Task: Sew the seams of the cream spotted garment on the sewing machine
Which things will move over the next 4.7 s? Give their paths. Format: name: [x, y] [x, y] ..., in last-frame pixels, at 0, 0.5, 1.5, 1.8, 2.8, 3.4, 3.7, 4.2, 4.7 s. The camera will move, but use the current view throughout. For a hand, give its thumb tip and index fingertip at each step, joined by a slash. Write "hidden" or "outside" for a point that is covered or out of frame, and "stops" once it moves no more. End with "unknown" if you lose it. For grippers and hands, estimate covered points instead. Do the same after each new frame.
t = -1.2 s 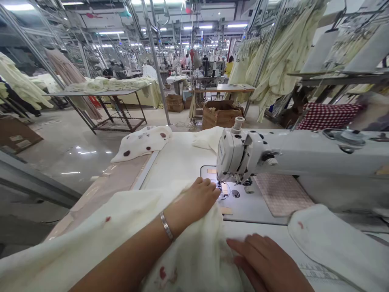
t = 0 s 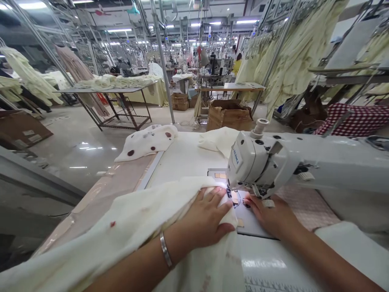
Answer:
cream spotted garment: [152, 215] [156, 221] [163, 213] [162, 211] [159, 202] [159, 200] [154, 210] [149, 204] [154, 202]
left hand: [234, 227]/[232, 204] [234, 233]/[228, 233] [230, 229]/[234, 225] [233, 224]/[236, 219] [226, 204]/[225, 202] [226, 199]/[224, 198] [216, 212]/[224, 206] [224, 198]/[221, 199] [217, 177]/[219, 175]
right hand: [250, 198]/[246, 200] [248, 239]/[239, 233] [246, 275]/[238, 268] [244, 271]/[234, 259] [234, 236]/[228, 230] [233, 231]/[225, 224] [238, 245]/[232, 238] [232, 261]/[224, 247] [249, 254]/[234, 245]

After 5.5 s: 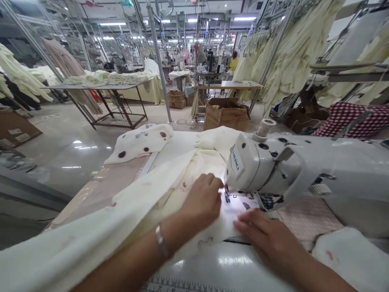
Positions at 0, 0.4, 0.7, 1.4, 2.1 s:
cream spotted garment: [155, 199] [154, 205] [153, 206] [152, 207] [151, 209]
left hand: [219, 194]/[223, 192] [217, 226]/[221, 227] [223, 217]/[220, 224] [223, 225]/[221, 229] [218, 231]/[219, 231]
right hand: [249, 225]/[235, 223] [242, 236]/[234, 233] [233, 248]/[226, 235] [233, 230]/[228, 227] [237, 239]/[228, 244]

